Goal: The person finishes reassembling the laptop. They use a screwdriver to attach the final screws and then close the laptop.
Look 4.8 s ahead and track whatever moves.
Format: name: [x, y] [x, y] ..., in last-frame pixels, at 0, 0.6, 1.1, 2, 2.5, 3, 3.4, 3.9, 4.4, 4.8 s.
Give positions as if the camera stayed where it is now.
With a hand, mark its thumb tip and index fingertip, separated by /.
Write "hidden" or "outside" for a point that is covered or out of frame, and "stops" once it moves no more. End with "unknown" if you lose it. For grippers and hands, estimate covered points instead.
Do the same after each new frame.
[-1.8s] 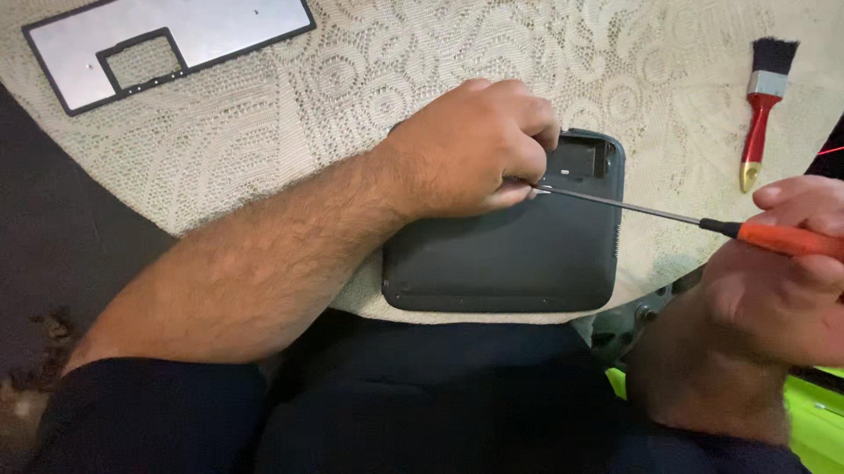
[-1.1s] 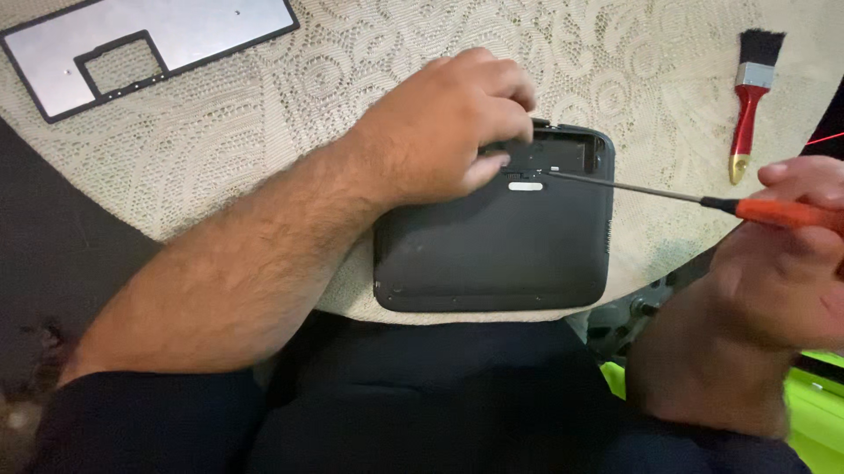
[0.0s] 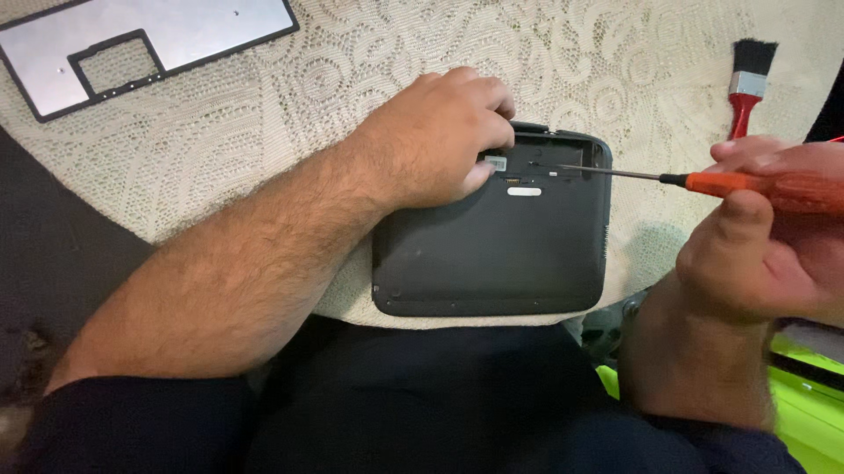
orange-handled screwdriver: [694, 182] [687, 154] [672, 116] [682, 111] [695, 116] [742, 103] [796, 109] [776, 86] [762, 88] [767, 85]
left hand: [491, 167]/[495, 155] [577, 164]/[601, 166] [564, 150]/[559, 158] [557, 132]/[565, 127] [499, 132]/[508, 140] [621, 162]/[620, 139] [634, 121]/[634, 123] [630, 92]/[638, 102] [616, 91]/[607, 109] [592, 100]/[622, 81]
right hand: [750, 186]/[763, 172] [698, 166]/[836, 117] [706, 100]/[768, 32] [667, 111]/[803, 44] [728, 95]/[829, 45] [708, 75]/[749, 122] [758, 88]/[809, 79] [740, 85]/[781, 64] [719, 77]/[770, 75] [706, 77]/[784, 74]

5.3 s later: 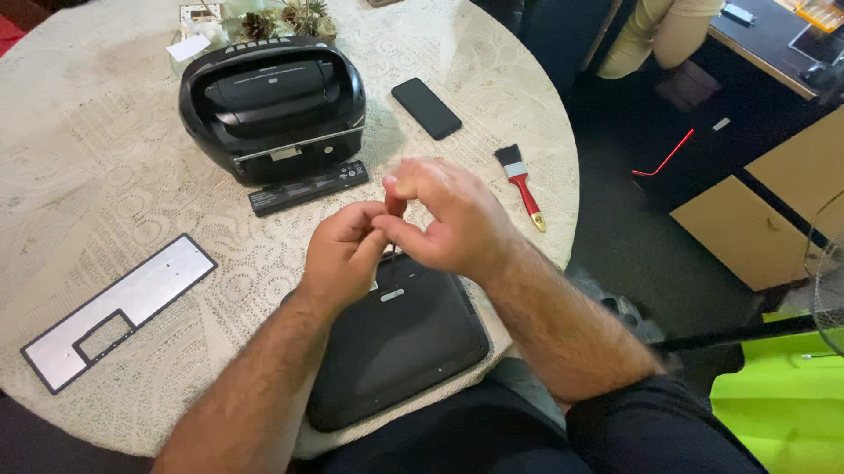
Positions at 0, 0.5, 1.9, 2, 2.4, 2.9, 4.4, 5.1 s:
orange-handled screwdriver: [394, 208] [398, 212] [403, 228] [401, 230] [398, 238] [424, 235] [449, 172] [444, 170]
left hand: [388, 226]/[395, 219] [392, 229]/[399, 222] [94, 280]/[88, 270] [127, 293]/[128, 279] [126, 289]/[138, 273] outside [312, 205]/[313, 207] [312, 220]/[312, 222]
right hand: [372, 214]/[399, 203] [375, 224]/[402, 207] [399, 227]/[416, 196] [403, 231]/[404, 198] [398, 239]/[404, 199] [419, 233]/[414, 227] [472, 154]/[497, 120] [472, 152]/[490, 126]

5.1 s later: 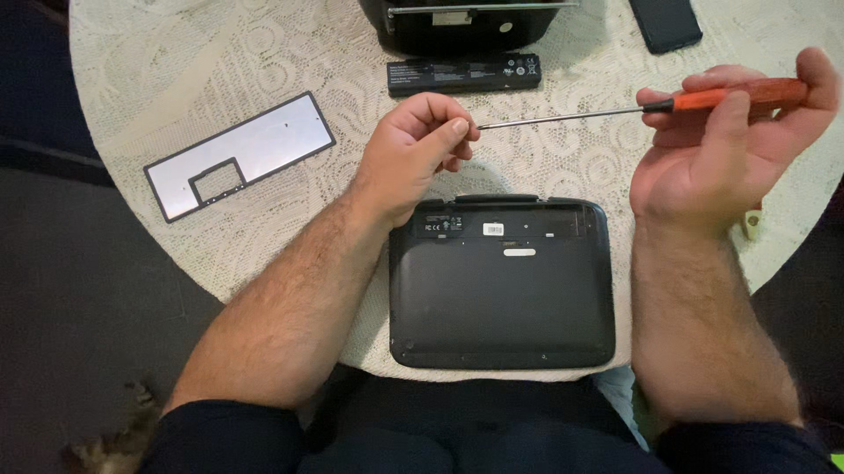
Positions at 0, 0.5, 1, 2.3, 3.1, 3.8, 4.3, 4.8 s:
orange-handled screwdriver: [670, 105] [665, 106] [664, 108] [668, 119] [602, 205] [642, 197] stops
left hand: [463, 123]/[464, 127] [468, 128]/[470, 127] [466, 127]/[468, 128] [473, 144]/[475, 153] [462, 182]/[467, 173] [493, 204]/[496, 201] stops
right hand: [738, 91]/[803, 55] [730, 89]/[804, 58] [726, 91]/[801, 62] [725, 105]/[806, 68] [648, 205]/[747, 199] [713, 201]/[785, 204] [711, 201]/[801, 199] [711, 200]/[809, 216]

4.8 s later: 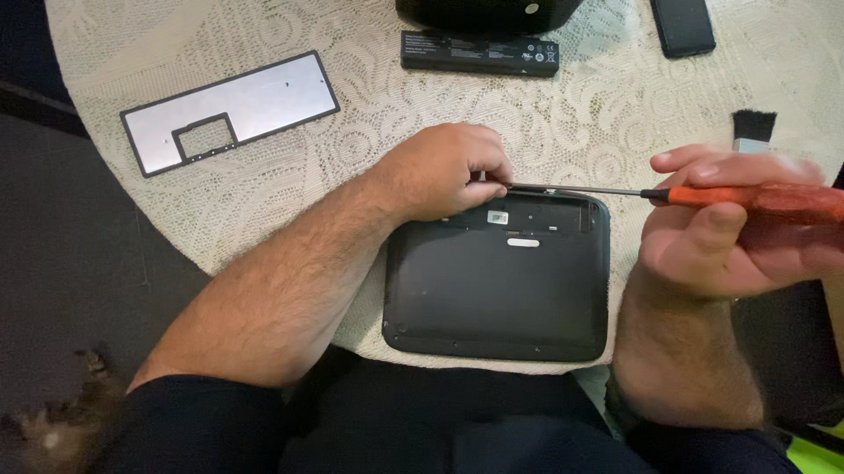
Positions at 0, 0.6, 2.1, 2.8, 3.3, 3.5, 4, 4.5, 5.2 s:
orange-handled screwdriver: [670, 195] [671, 200] [680, 243] [672, 249] [621, 220] [604, 207] [600, 204] [601, 200] [635, 187]
left hand: [502, 191]/[502, 191] [502, 191]/[503, 193] [508, 218]/[513, 214] [495, 189]/[506, 187] [470, 189]/[487, 184] [468, 187]/[487, 183] [469, 187]/[487, 181] [476, 193]/[492, 185] [516, 189]/[526, 187]
right hand: [735, 203]/outside [737, 206]/outside [670, 251]/[807, 236] [679, 263]/[827, 251] [638, 230]/[767, 209] [615, 216]/[728, 191] [607, 217]/[719, 192] [607, 207]/[712, 178] [611, 191]/[638, 152]

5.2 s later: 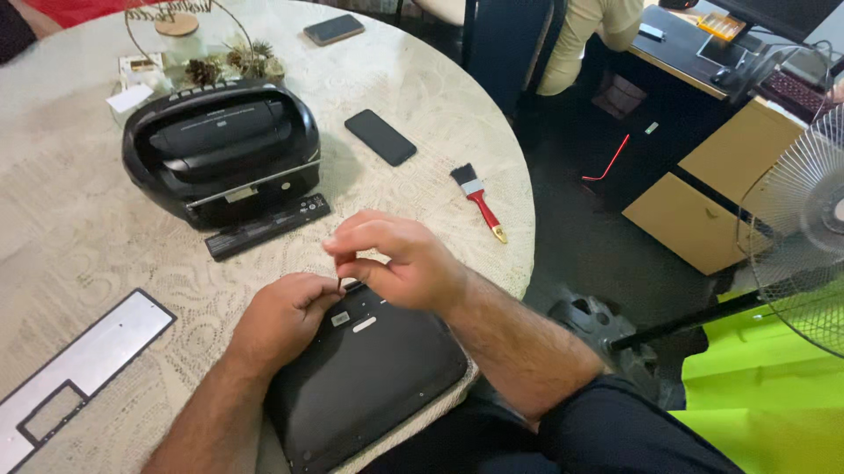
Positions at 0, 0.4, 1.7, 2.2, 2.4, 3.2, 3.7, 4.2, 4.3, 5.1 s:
orange-handled screwdriver: [343, 261] [334, 265] [323, 253] [327, 248] [322, 254] [327, 244] [315, 257] [324, 256] stops
left hand: [339, 294]/[346, 288] [340, 294]/[340, 294] [337, 293]/[333, 301] [334, 297]/[335, 297] [337, 297]/[331, 299] [320, 298]/[330, 286] [323, 307]/[329, 296] stops
right hand: [334, 270]/[327, 245] [316, 285]/[320, 258] [305, 262]/[319, 247] [300, 252]/[330, 244] [304, 264]/[327, 253] [305, 248]/[325, 240] [303, 267]/[315, 245] [310, 269]/[322, 243] stops

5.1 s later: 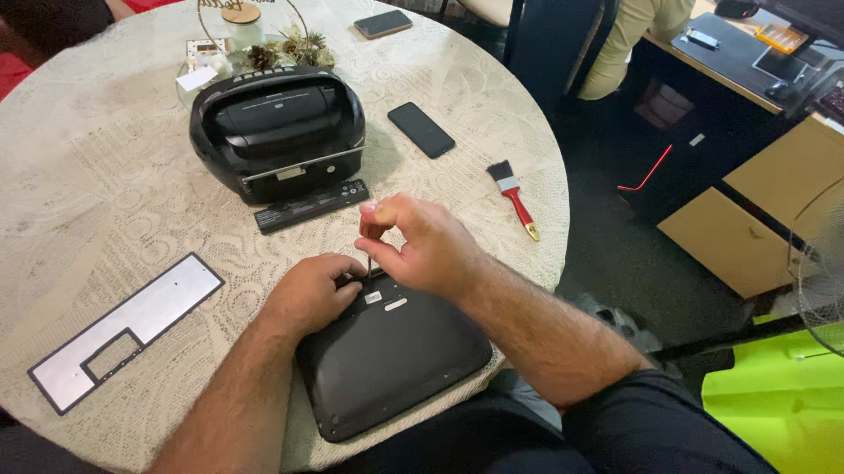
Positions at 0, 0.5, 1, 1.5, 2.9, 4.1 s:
orange-handled screwdriver: [369, 234] [422, 257] [499, 245] [484, 265] [434, 214] [434, 214]
black laptop battery: [311, 207] [311, 207] [311, 207] [311, 207] [327, 215] [374, 289]
left hand: [360, 287]/[366, 276] [359, 285]/[366, 272] [361, 285]/[356, 276] [356, 289]/[361, 280] [297, 232]/[282, 203] [326, 323]/[323, 290]
right hand: [358, 240]/[376, 224] [404, 267]/[418, 251] [512, 263]/[511, 272] [497, 291]/[491, 279] [488, 288]/[490, 261] [401, 297]/[391, 263]

